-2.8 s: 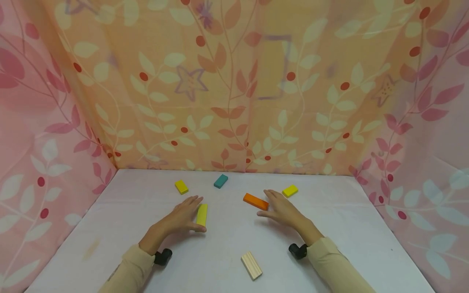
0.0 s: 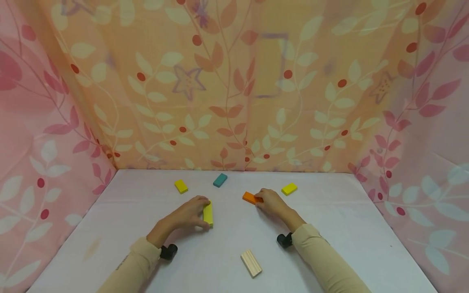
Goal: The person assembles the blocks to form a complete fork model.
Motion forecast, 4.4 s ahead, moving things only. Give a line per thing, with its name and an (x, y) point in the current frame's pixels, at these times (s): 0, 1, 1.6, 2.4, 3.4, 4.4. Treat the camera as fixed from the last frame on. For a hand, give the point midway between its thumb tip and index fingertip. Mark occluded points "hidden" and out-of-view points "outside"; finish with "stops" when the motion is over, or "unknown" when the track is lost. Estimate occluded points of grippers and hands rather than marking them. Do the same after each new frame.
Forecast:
long light-yellow block: (208, 214) (233, 215) (238, 216) stops
left hand: (209, 216) (235, 218) (240, 219) stops

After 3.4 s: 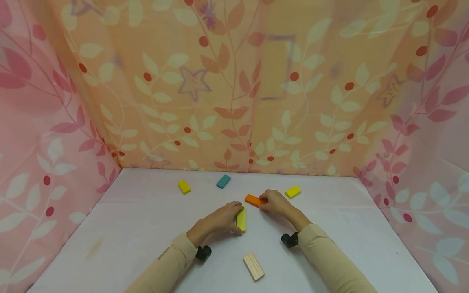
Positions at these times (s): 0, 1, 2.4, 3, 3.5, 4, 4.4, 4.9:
long orange block: (256, 202) (251, 196) (243, 201) stops
right hand: (258, 205) (252, 199) (243, 202) stops

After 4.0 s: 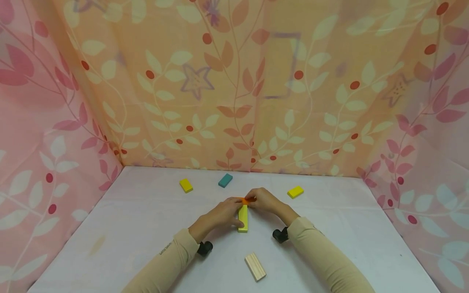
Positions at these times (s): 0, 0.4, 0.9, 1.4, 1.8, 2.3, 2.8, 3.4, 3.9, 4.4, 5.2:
natural wood block: (255, 266) (255, 266) (255, 266) (255, 266) (255, 266) (255, 266) (255, 266) (255, 266) (255, 266) (253, 259) (246, 246)
right hand: (245, 204) (245, 204) (246, 204) (254, 217) (254, 235) (254, 264) (256, 273) (255, 273) (255, 274) (253, 265) (244, 251)

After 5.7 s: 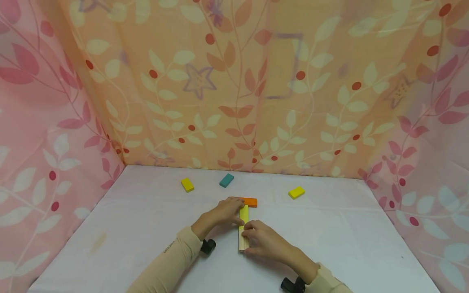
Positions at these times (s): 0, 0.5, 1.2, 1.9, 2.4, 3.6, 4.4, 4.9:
right hand: (242, 247) (242, 248) (242, 248) (242, 247) (241, 245) (271, 206) (283, 193) (290, 191)

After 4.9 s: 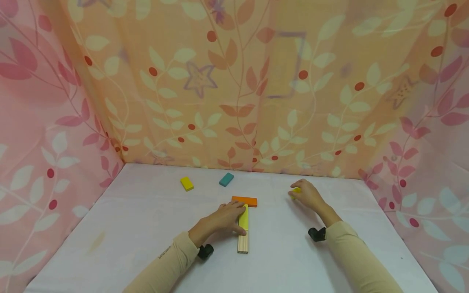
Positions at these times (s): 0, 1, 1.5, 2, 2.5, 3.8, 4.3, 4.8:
short yellow block: (297, 191) (296, 192) (296, 192) (296, 191) (295, 191) (287, 181) (276, 179) (263, 182)
right hand: (290, 191) (293, 195) (293, 195) (293, 194) (293, 194) (284, 183) (271, 181) (259, 184)

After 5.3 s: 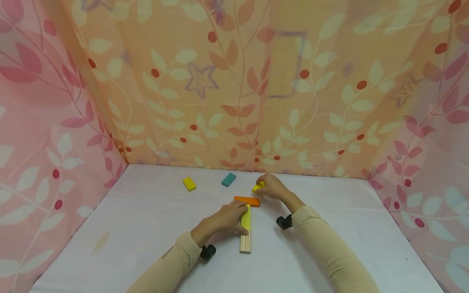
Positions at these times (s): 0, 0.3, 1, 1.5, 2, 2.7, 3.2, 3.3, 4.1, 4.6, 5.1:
right hand: (255, 190) (254, 193) (255, 193) (256, 193) (256, 193) (255, 192) (246, 184) (243, 183) (229, 181) (226, 184) (226, 184)

